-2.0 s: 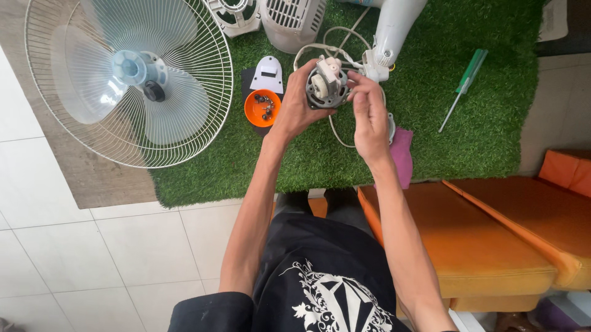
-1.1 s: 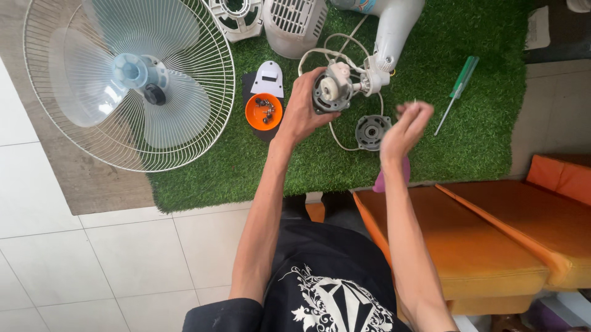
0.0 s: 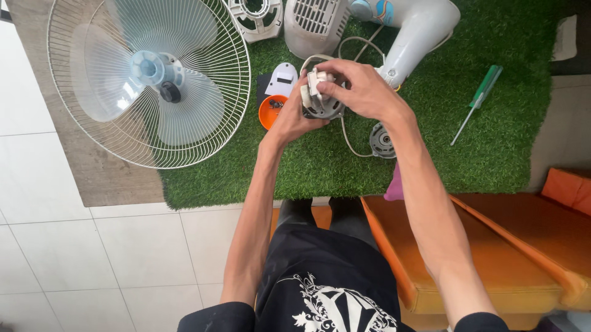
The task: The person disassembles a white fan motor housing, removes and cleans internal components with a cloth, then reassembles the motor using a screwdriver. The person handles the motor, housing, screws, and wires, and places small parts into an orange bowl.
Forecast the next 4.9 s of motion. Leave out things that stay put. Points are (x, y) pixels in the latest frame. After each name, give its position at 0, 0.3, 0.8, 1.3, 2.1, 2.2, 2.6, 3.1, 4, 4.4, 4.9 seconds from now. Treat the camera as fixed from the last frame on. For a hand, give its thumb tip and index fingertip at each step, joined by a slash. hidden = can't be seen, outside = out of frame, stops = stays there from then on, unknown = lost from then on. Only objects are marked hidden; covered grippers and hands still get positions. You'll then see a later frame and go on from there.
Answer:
round metal fan motor: (322, 101) (333, 101) (349, 105) (351, 108) (347, 119) (346, 119) (347, 124) (348, 125) (345, 114) stops
white oscillation gearbox: (316, 89) (332, 87) (361, 100) (362, 106) (357, 129) (356, 128) (358, 133) (356, 138) (355, 116) (350, 97) (354, 101)
white angled fan stand: (423, 22) (428, 19) (419, 21) (421, 29) (410, 38) (410, 38) (408, 37) (408, 33) (415, 35) (415, 30) (414, 37)
white power cord with plug: (360, 46) (361, 45) (358, 50) (359, 55) (352, 53) (352, 54) (350, 56) (351, 55) (355, 54) (354, 48) (352, 50)
left hand: (328, 124)/(312, 71) (336, 124)/(328, 75) (349, 128)/(351, 82) (349, 131)/(351, 85) (343, 138)/(350, 99) (342, 139)/(349, 100) (339, 148)/(349, 107) (340, 142)/(349, 110) (340, 137)/(347, 90) (344, 132)/(340, 86) (345, 137)/(345, 89)
right hand: (319, 88)/(319, 69) (333, 86)/(332, 70) (350, 107)/(362, 81) (350, 107)/(366, 87) (344, 129)/(365, 108) (343, 127)/(364, 105) (341, 134)/(358, 122) (344, 137)/(357, 126) (383, 94)/(367, 97) (364, 73)/(354, 85) (370, 84)/(359, 85)

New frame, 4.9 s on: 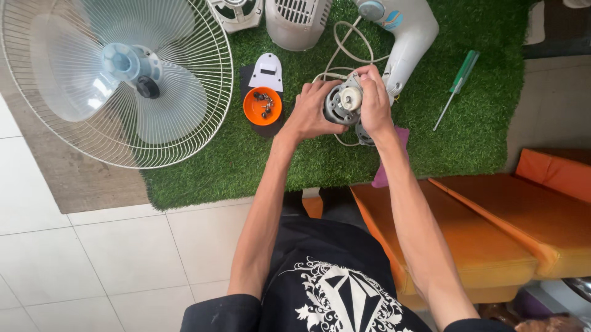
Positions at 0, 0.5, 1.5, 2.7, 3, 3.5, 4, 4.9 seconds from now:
round metal fan motor: (340, 105) (343, 117) (326, 140) (316, 132) (313, 131) (310, 134) (310, 124) (308, 130)
white oscillation gearbox: (351, 95) (348, 115) (322, 147) (315, 153) (312, 152) (309, 150) (299, 116) (295, 121)
white angled fan stand: (416, 30) (413, 42) (411, 76) (405, 101) (397, 96) (401, 110) (395, 165) (387, 184)
green-handled screwdriver: (457, 86) (457, 86) (476, 90) (358, 146) (346, 147) (338, 151) (336, 131) (323, 121)
white power cord with plug: (353, 42) (355, 57) (351, 88) (344, 87) (335, 83) (333, 85) (348, 52) (352, 126)
left hand: (342, 131)/(340, 82) (349, 134)/(340, 96) (324, 156)/(312, 134) (323, 163)/(308, 145) (322, 157)/(306, 143) (312, 155)/(305, 142) (291, 115)/(299, 108) (279, 116)/(294, 108)
right hand: (367, 77)/(355, 78) (365, 104)/(353, 94) (474, 75)/(484, 76) (362, 154)/(373, 136) (352, 159)/(368, 144) (343, 160)/(354, 141) (340, 128)/(353, 102) (323, 107)/(346, 85)

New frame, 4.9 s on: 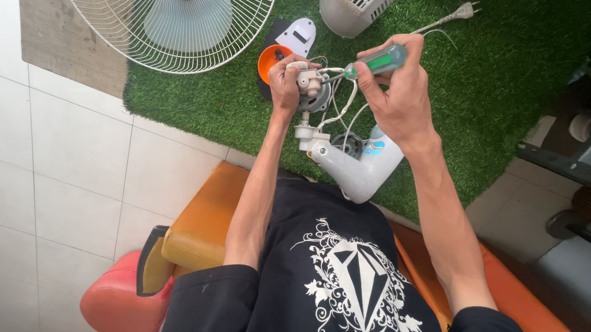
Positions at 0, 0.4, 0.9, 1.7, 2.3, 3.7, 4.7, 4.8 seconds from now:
white oscillation gearbox: (307, 78) (309, 78) (311, 79) (319, 82) (318, 80) (320, 79) stops
white angled fan stand: (360, 177) (354, 182) (345, 185) stops
green-handled screwdriver: (360, 67) (355, 70) (351, 68) (360, 72) (357, 67) (368, 63) (369, 55) (369, 57)
left hand: (296, 65)/(312, 66) (298, 63)/(314, 67) (301, 61)/(316, 65) (320, 66)/(323, 67) (316, 63)/(322, 65) stops
right hand: (357, 64)/(387, 53) (351, 67)/(383, 53) (347, 66)/(381, 53) (355, 70)/(386, 57) (351, 63)/(365, 48) (354, 65)/(375, 27) (369, 52)/(388, 12) (362, 58)/(379, 16)

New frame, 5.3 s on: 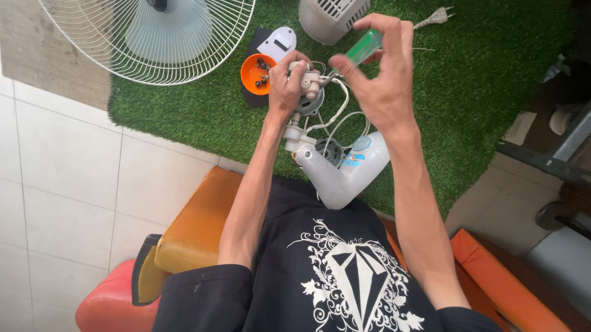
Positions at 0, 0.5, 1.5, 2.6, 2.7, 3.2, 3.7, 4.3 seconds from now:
round metal fan motor: (309, 99) (309, 95) (311, 94) (310, 96) (311, 97) (315, 93) (319, 86) (308, 89)
white angled fan stand: (340, 184) (341, 183) (341, 183) (340, 185) (339, 186) (343, 187) (358, 172) (353, 168)
green-handled screwdriver: (352, 57) (354, 49) (356, 47) (436, 102) stops
white power cord with plug: (350, 115) (351, 112) (352, 112) (346, 85) (347, 85) (354, 61) (360, 54) (353, 56)
left hand: (301, 61)/(311, 67) (300, 60)/(310, 65) (300, 56)/(311, 62) (294, 54)/(308, 62) (295, 53)/(308, 62) (291, 55)/(309, 61) (287, 54)/(306, 57) (281, 60)/(296, 63)
right hand: (333, 62)/(361, 21) (347, 50)/(370, 5) (354, 44)/(377, 1) (372, 109)/(369, 109) (318, 118)/(329, 117) (305, 119)/(315, 101) (306, 114)/(321, 89) (296, 115)/(319, 90)

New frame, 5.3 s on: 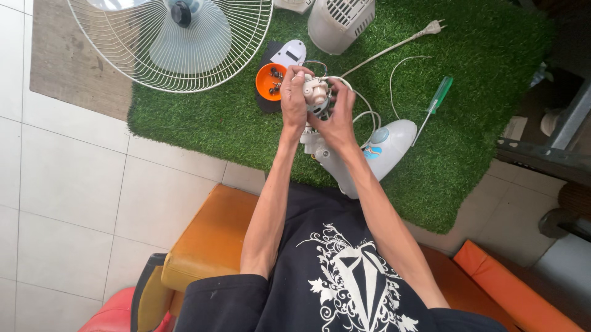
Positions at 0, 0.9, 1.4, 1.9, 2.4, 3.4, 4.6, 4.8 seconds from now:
white oscillation gearbox: (314, 90) (315, 90) (317, 87) (311, 84) (279, 69) (284, 76) (297, 83) (299, 80)
left hand: (299, 73)/(309, 76) (302, 75)/(309, 77) (310, 72)/(313, 68) (326, 93)/(307, 72) (265, 62)/(286, 59) (267, 74)/(296, 75) (288, 81)/(300, 75) (291, 81)/(304, 73)
right hand: (308, 116)/(332, 83) (316, 104)/(313, 95) (317, 104)/(312, 92) (318, 98)/(313, 90) (316, 105)/(313, 91) stops

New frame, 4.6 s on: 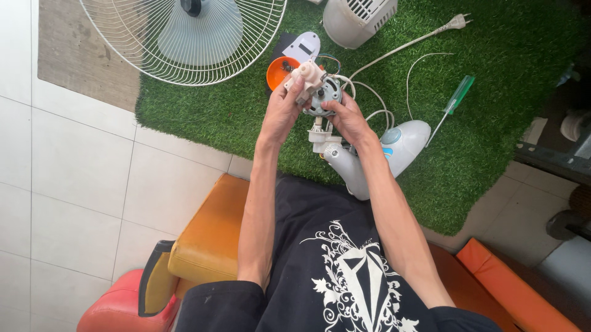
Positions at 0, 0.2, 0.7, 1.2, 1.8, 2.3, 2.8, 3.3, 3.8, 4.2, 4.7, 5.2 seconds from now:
white oscillation gearbox: (307, 79) (309, 76) (306, 73) (300, 72) (311, 75) (320, 86) (320, 84) (294, 80) (273, 93) (277, 97) (280, 100) (290, 84)
left hand: (297, 77)/(310, 71) (301, 77)/(314, 69) (287, 69)/(315, 73) (282, 68)/(306, 69) (304, 78)/(299, 67) (323, 99)/(311, 75) (320, 98)/(307, 69) (296, 88)/(280, 72) (267, 93)/(279, 89) (257, 93)/(293, 90) (262, 93)/(289, 92) (272, 79)/(299, 73)

